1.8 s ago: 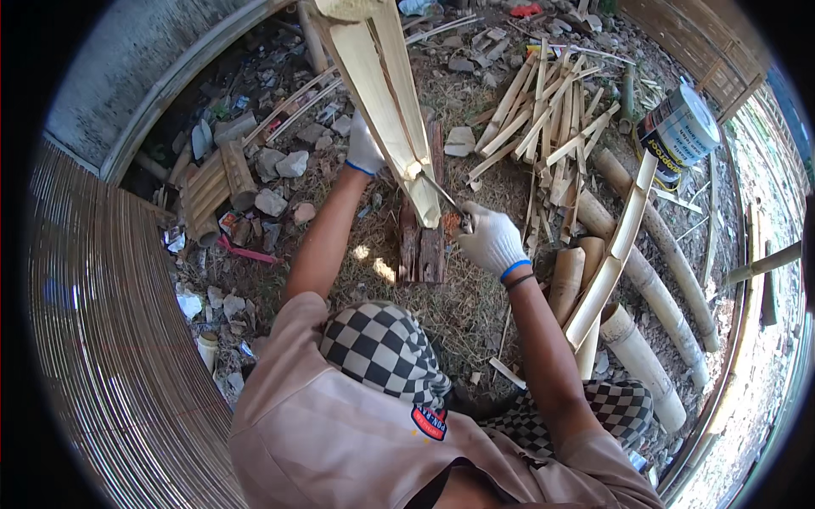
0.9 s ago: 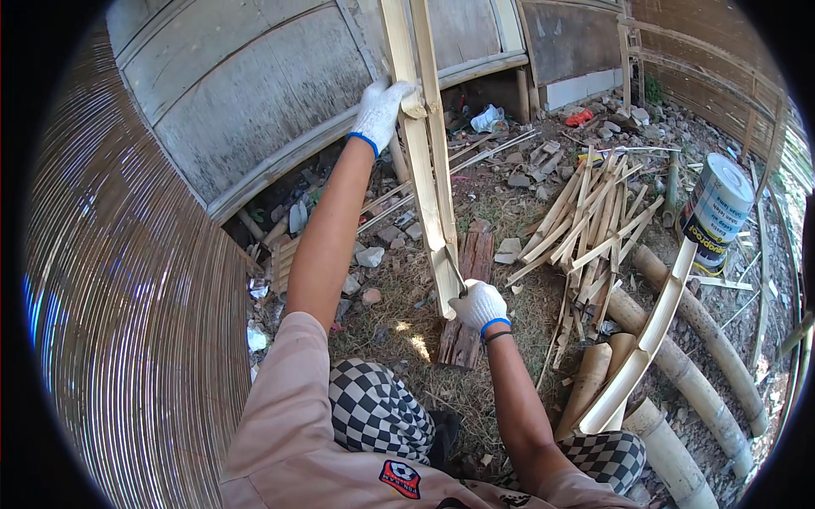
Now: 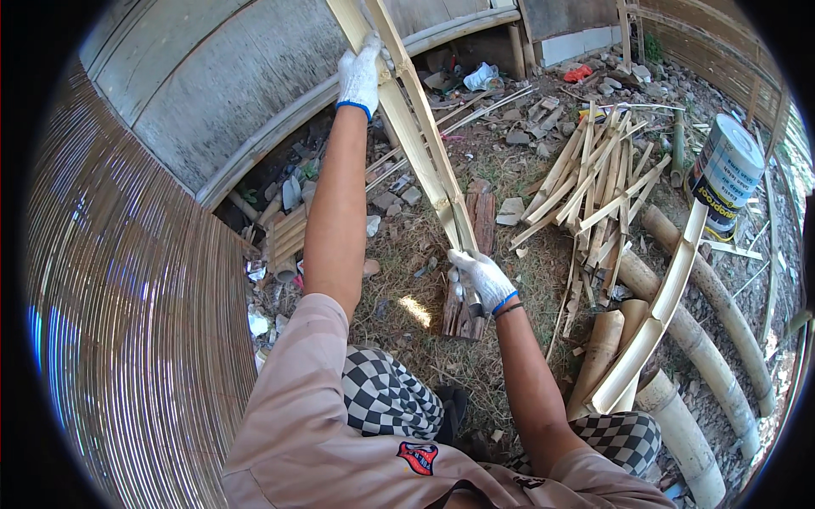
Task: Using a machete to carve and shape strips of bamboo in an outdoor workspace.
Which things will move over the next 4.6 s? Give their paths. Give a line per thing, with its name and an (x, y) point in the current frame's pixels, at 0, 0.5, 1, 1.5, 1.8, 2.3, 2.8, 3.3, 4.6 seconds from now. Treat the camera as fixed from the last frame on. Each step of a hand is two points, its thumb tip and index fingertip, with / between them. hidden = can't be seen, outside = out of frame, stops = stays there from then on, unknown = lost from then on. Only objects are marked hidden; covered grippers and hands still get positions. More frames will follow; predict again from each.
black-bladed machete: (463, 248) (444, 227) (483, 243) (476, 240) (481, 252) (486, 262) (486, 223) (490, 285) (510, 249)
wide split bamboo slat: (399, 115) (402, 136) (450, 138) (445, 153) (453, 177) (454, 184) (453, 171) (442, 138) (443, 183)
narrow bamboo strip: (424, 115) (435, 147) (476, 138) (478, 150) (489, 162) (500, 166) (499, 152) (503, 121) (612, 267)
left hand: (379, 32)/(386, 38) (361, 35)/(362, 41) (416, 22)/(417, 30) (449, 12)/(447, 24) (456, 6)/(453, 21) (460, 10)/(446, 29) (445, 6)/(437, 21) (436, 18)/(427, 24) (399, 23)/(397, 36)
right hand: (452, 252)/(454, 260) (415, 248)/(416, 259) (460, 251)/(462, 262) (469, 244)/(476, 262) (474, 270)/(486, 281) (486, 304)/(492, 304) (477, 278)/(481, 278) (483, 308)/(499, 305) (496, 303)/(505, 304)

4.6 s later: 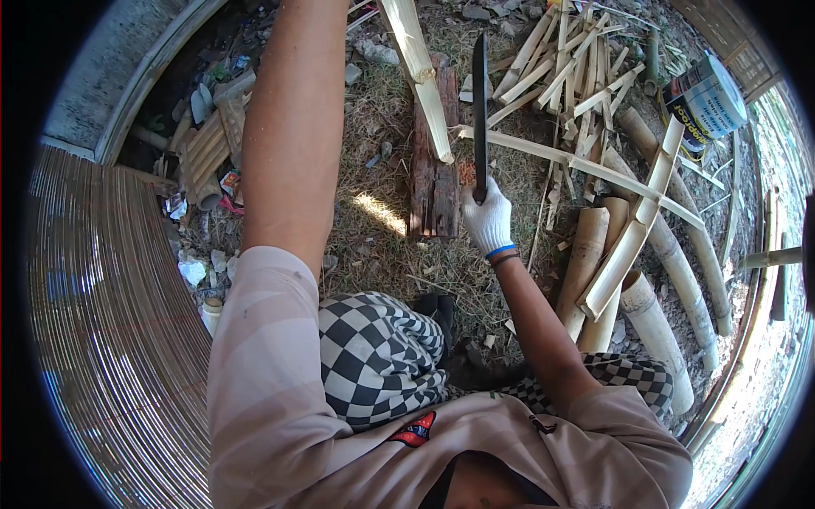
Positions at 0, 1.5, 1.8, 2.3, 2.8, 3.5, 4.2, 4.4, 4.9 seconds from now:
wide split bamboo slat: (410, 45) outside outside outside outside (430, 75) outside outside outside

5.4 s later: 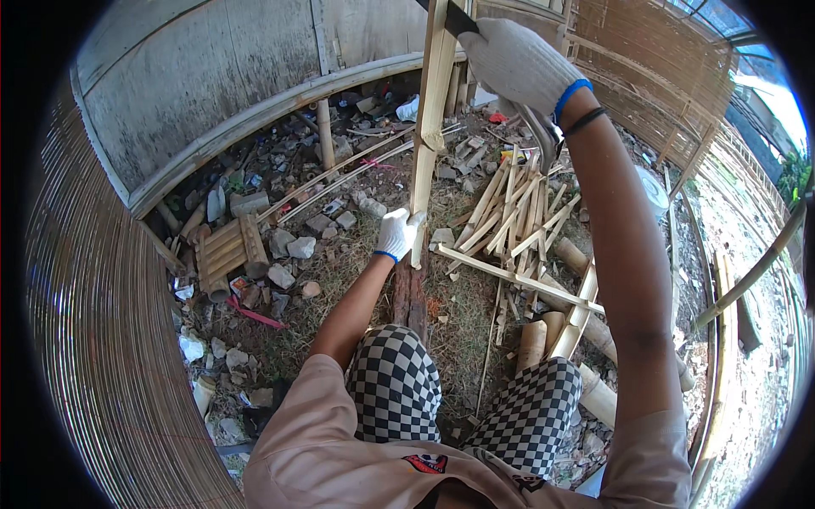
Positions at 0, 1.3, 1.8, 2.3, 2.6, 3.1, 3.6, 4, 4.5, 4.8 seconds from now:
black-bladed machete: (457, 20) hidden (454, 105) (435, 119) (459, 122) (444, 135) (432, 127) (419, 169) (412, 205) (438, 193)
wide split bamboo slat: (429, 134) (433, 110) (440, 142) (408, 155) (456, 160) (447, 158) (437, 159) (424, 160) (398, 170) (447, 153)
left hand: (425, 210)/(413, 209) (421, 149)/(416, 146) (417, 262)/(393, 240) (391, 239)/(382, 235) (395, 245)/(371, 220) (403, 98)/(365, 96) (377, 89)/(357, 100) (361, 140)/(354, 146) (356, 180)/(346, 195) (413, 275)/(398, 244)
right hand: (470, 35)/(487, 38) (451, 42)/(470, 48) (470, 138)/(480, 139) (439, 137)/(450, 136) (491, 168)/(501, 169) (486, 154)/(502, 154) (493, 125)/(512, 131) (475, 153)/(492, 157) (440, 214)/(459, 203) (459, 231)/(477, 229)

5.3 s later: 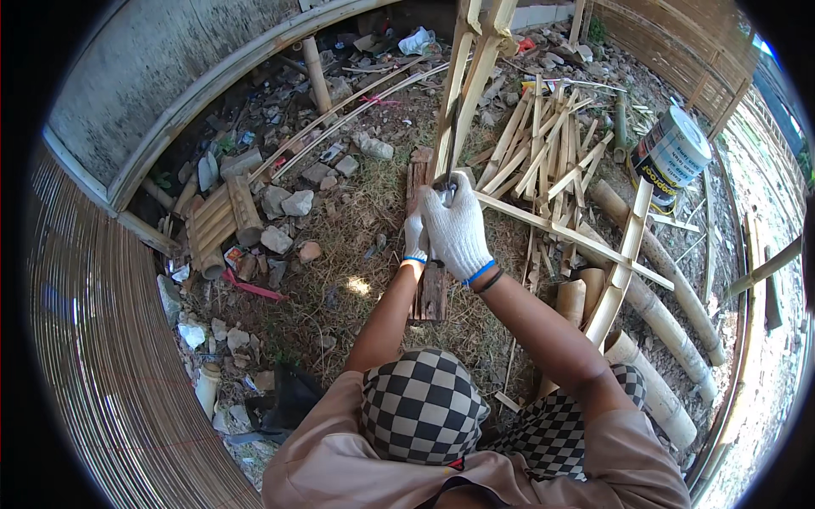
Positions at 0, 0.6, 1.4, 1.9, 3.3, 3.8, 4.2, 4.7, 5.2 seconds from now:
black-bladed machete: (452, 143) (438, 149) (422, 157) (418, 159) (413, 177) (406, 177) (439, 174) (426, 179) (392, 189)
wide split bamboo slat: (467, 70) (413, 77) (445, 85) (430, 99) (418, 96) (401, 79) (471, 66) (453, 63) (387, 80)
left hand: (423, 202)/(425, 194) (437, 85)/(419, 84) (434, 218)/(431, 232) (426, 210)/(426, 214) (421, 213)/(418, 214) (430, 212)/(430, 223) (436, 225)/(428, 226) (432, 227)/(424, 228) outside
right hand: (421, 188)/(432, 187) outside/(532, 2) (464, 198)/(470, 198) (434, 207)/(439, 212) (432, 222)/(441, 221) (438, 221)/(443, 219) (440, 229)/(465, 201) (456, 219)/(461, 206) (420, 227)/(429, 215)

